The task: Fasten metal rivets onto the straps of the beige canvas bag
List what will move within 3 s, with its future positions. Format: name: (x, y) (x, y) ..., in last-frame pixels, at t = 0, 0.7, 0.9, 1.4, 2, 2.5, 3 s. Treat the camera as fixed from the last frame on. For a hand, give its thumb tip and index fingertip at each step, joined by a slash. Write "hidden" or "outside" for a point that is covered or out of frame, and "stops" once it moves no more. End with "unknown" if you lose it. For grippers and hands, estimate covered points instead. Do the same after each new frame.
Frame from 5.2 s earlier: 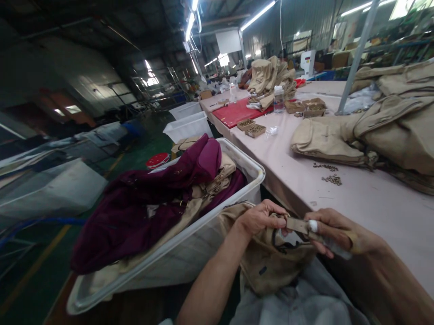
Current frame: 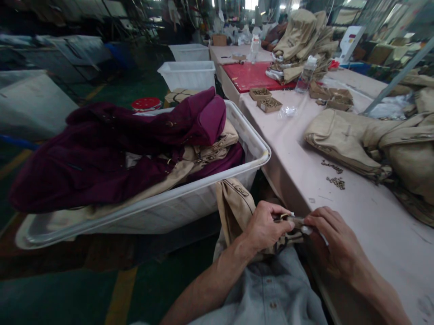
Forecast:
beige canvas bag with straps: (241, 217) (240, 213) (240, 206) (241, 208) (245, 209) (246, 213) (254, 211)
left hand: (295, 227)/(296, 220) (295, 227)/(299, 225) (295, 224)/(298, 224) (300, 229)/(302, 230) (303, 238)/(305, 234) (303, 239)/(308, 236) (311, 231)/(306, 237)
right hand: (311, 229)/(304, 227) (310, 229)/(304, 229) (309, 228)/(304, 226) (309, 231)/(311, 236) (311, 238)/(315, 241) (313, 243)/(314, 240) (314, 234)/(315, 233)

